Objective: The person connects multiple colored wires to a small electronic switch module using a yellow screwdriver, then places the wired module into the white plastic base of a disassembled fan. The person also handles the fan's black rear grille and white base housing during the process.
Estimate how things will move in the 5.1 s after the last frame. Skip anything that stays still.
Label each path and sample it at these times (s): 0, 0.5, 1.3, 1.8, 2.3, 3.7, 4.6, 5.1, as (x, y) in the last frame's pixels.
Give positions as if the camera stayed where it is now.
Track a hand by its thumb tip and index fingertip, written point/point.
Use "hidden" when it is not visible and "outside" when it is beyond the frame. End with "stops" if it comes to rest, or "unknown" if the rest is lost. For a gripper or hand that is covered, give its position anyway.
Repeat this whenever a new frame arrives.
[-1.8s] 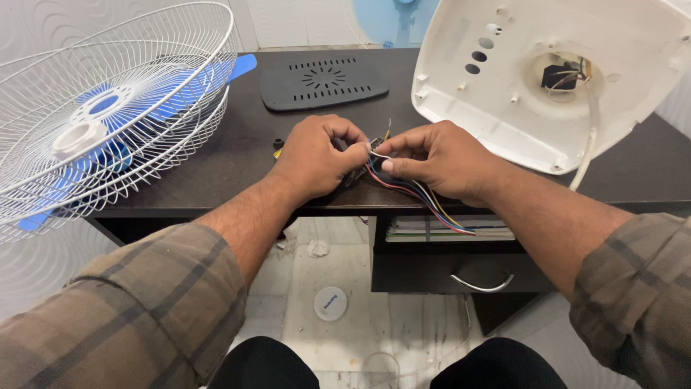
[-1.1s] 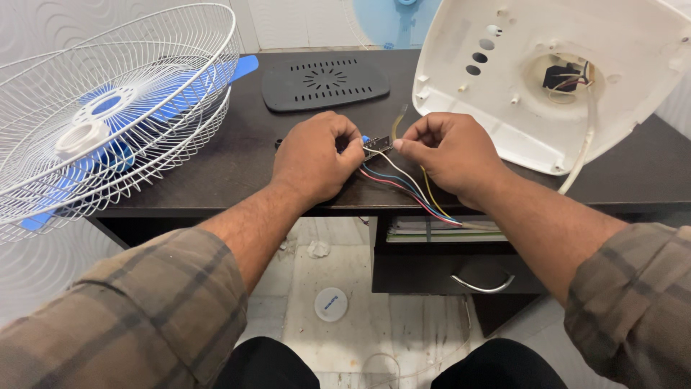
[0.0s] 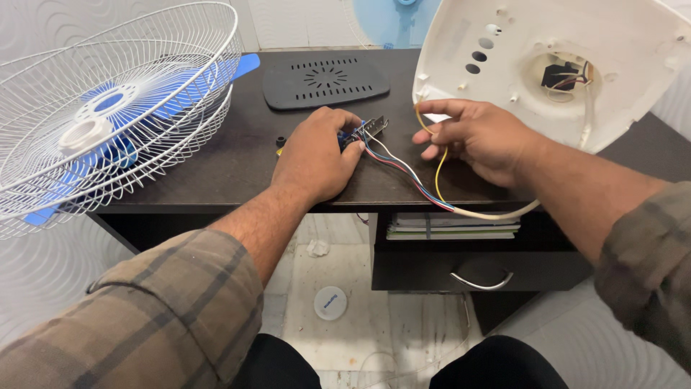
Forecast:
switch module with blue buttons: (363, 132) (366, 132) (371, 140) (375, 140) (374, 144) (372, 145) stops
yellow wire: (441, 165) (444, 177) (448, 180) (444, 185) (445, 189) stops
left hand: (360, 147)/(356, 128) (361, 147)/(358, 130) (377, 152)/(370, 131) (376, 153)/(377, 135) (379, 158)/(378, 137) (387, 156)/(379, 141) (387, 153)/(383, 138) (383, 151)/(383, 139)
right hand: (437, 134)/(419, 115) (424, 132)/(425, 135) (419, 133)/(406, 138) (410, 132)/(404, 139) (406, 140)/(407, 150) (398, 144)/(402, 150) (400, 143)/(395, 148) (401, 140)/(397, 146)

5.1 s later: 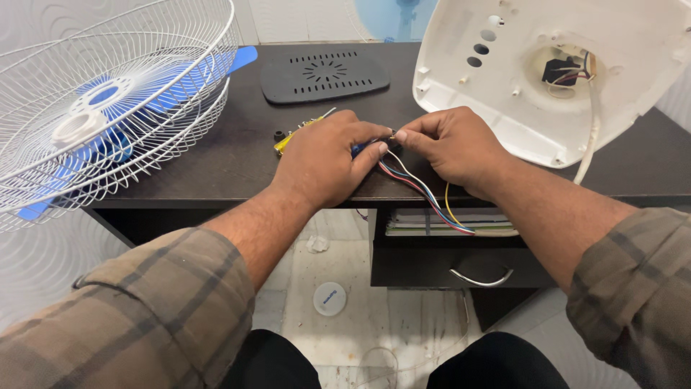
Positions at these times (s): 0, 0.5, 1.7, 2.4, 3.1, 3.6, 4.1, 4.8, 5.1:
switch module with blue buttons: (367, 144) (375, 140) (377, 139) (381, 140) (385, 134) (389, 134) (388, 133) (388, 136) (389, 140)
yellow wire: (447, 190) (447, 188) (455, 187) (458, 188) (460, 180) (463, 178) (461, 170) (463, 178) (462, 181)
left hand: (384, 149)/(383, 136) (384, 150)/(377, 124) (378, 163)/(374, 126) (390, 176)/(372, 128) (393, 184)/(373, 129) stops
right hand: (401, 137)/(397, 144) (402, 135)/(398, 143) (398, 134)/(396, 152) (401, 139)/(400, 152) (406, 137)/(404, 150) (408, 140)/(407, 147) (414, 127)/(407, 146) (408, 143)/(406, 149) (406, 145)/(420, 150)

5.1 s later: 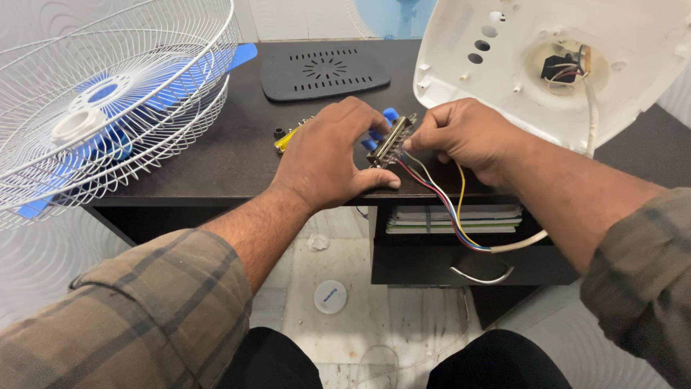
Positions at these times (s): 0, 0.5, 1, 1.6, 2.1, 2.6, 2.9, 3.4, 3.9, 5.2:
switch module with blue buttons: (390, 138) (389, 136) (389, 132) (389, 136) (387, 133) (383, 131) (379, 133) (371, 136) stops
yellow wire: (463, 178) (462, 176) (461, 169) (464, 178) (460, 171) (453, 161) (441, 162) (441, 162) (441, 179) (438, 181)
left hand: (396, 187)/(378, 130) (396, 185)/(376, 129) (397, 182)/(375, 127) (398, 185)/(378, 129) (398, 181)/(376, 128) (396, 174)/(372, 127) (393, 163)/(368, 127) (369, 161)/(366, 125) (373, 150)/(374, 113) (371, 151)/(362, 131)
right hand: (407, 143)/(421, 148) (409, 141)/(409, 148) (413, 132)/(409, 150) (411, 136)/(406, 150) (410, 135)/(409, 147) (415, 117)/(409, 134) (433, 106)/(425, 116) (444, 106)/(443, 118) (406, 153)/(410, 141) (415, 154)/(432, 169)

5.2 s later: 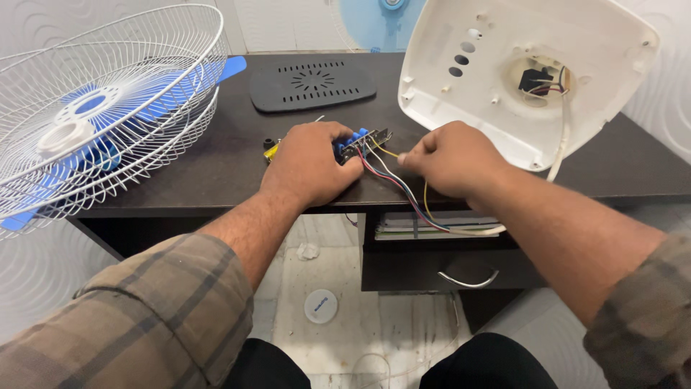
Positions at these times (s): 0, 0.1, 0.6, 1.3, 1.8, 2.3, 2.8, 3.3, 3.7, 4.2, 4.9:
switch module with blue buttons: (362, 144) (362, 142) (363, 141) (367, 142) (366, 145) (372, 142) (376, 141) stops
yellow wire: (425, 188) (431, 179) (427, 181) (396, 152) (428, 192) (424, 192) (429, 181) (433, 177) (434, 177) (436, 178) (428, 175)
left hand: (360, 160)/(351, 141) (359, 158)/(353, 139) (361, 156)/(352, 138) (361, 160)/(353, 138) (363, 163)/(355, 143) (374, 160)/(370, 130) (372, 143)/(366, 139) stops
right hand: (403, 163)/(420, 177) (406, 147)/(407, 166) (420, 150)/(415, 126) (401, 168)/(414, 178) (394, 164)/(400, 154) (397, 160)/(400, 156) (406, 144)/(407, 151) (406, 145)/(407, 152) (407, 145)/(408, 153) stops

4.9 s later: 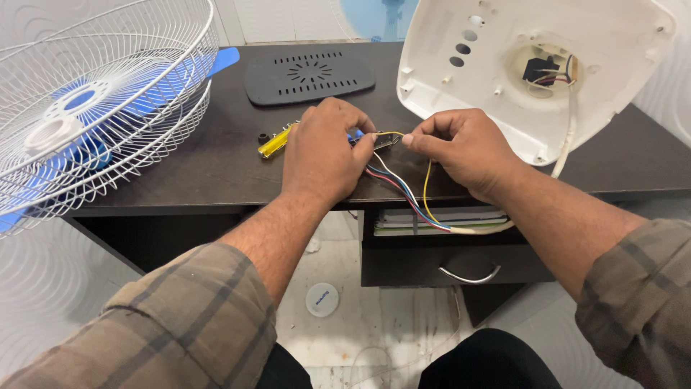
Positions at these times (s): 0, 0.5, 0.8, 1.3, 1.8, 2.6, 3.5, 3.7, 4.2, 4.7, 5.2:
switch module with blue buttons: (377, 140) (370, 138) (373, 136) (375, 135) (369, 135) (363, 131) (367, 143) (367, 141) (367, 140) (361, 138) (361, 138)
yellow wire: (429, 172) (426, 176) (425, 177) (430, 181) (433, 186) (427, 177) (422, 189) stops
left hand: (373, 140)/(369, 136) (373, 146)/(353, 97) (352, 124)/(339, 127) (375, 131)/(355, 135) (372, 149)/(362, 110) (352, 138)/(342, 110) (351, 158)/(340, 141) (350, 159)/(340, 140) (347, 162)/(338, 137) (250, 126)/(258, 115) (288, 145)/(276, 141)
right hand: (407, 142)/(413, 150) (402, 151)/(399, 130) (402, 151)/(399, 138) (404, 153)/(404, 138) (404, 155)/(403, 142) (407, 149)/(409, 146) (395, 163)/(390, 156) (396, 163)/(390, 157) (398, 163)/(390, 155) (398, 161)/(389, 148) (404, 153)/(398, 148)

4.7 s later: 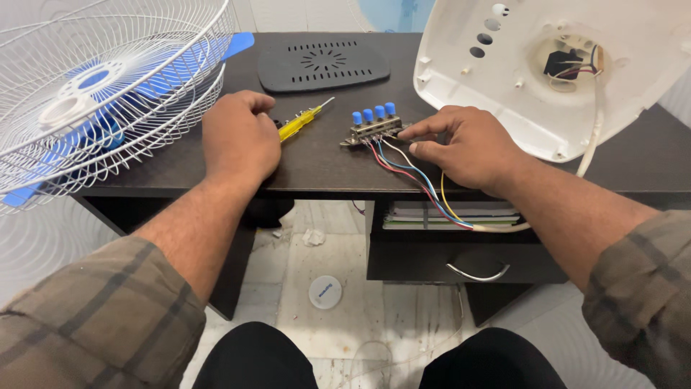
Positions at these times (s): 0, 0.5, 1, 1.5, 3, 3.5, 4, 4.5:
switch module with blue buttons: (374, 128) (374, 128) (374, 128) (374, 128) (384, 132) stops
yellow screwdriver: (299, 122) (302, 121) (313, 97) (430, 111) (456, 90) (451, 89) (453, 88) (450, 83)
left hand: (263, 113)/(271, 102) (301, 133)/(288, 129) (308, 108)/(298, 102) (415, 144)/(378, 92) (373, 145)/(365, 128) (373, 144)/(368, 127) stops
right hand: (413, 153)/(404, 139) (420, 144)/(413, 139) (431, 130)/(449, 94) (432, 125)/(435, 115) (430, 102)/(485, 47) (428, 104)/(475, 51) (427, 103)/(476, 49) (427, 104)/(475, 36)

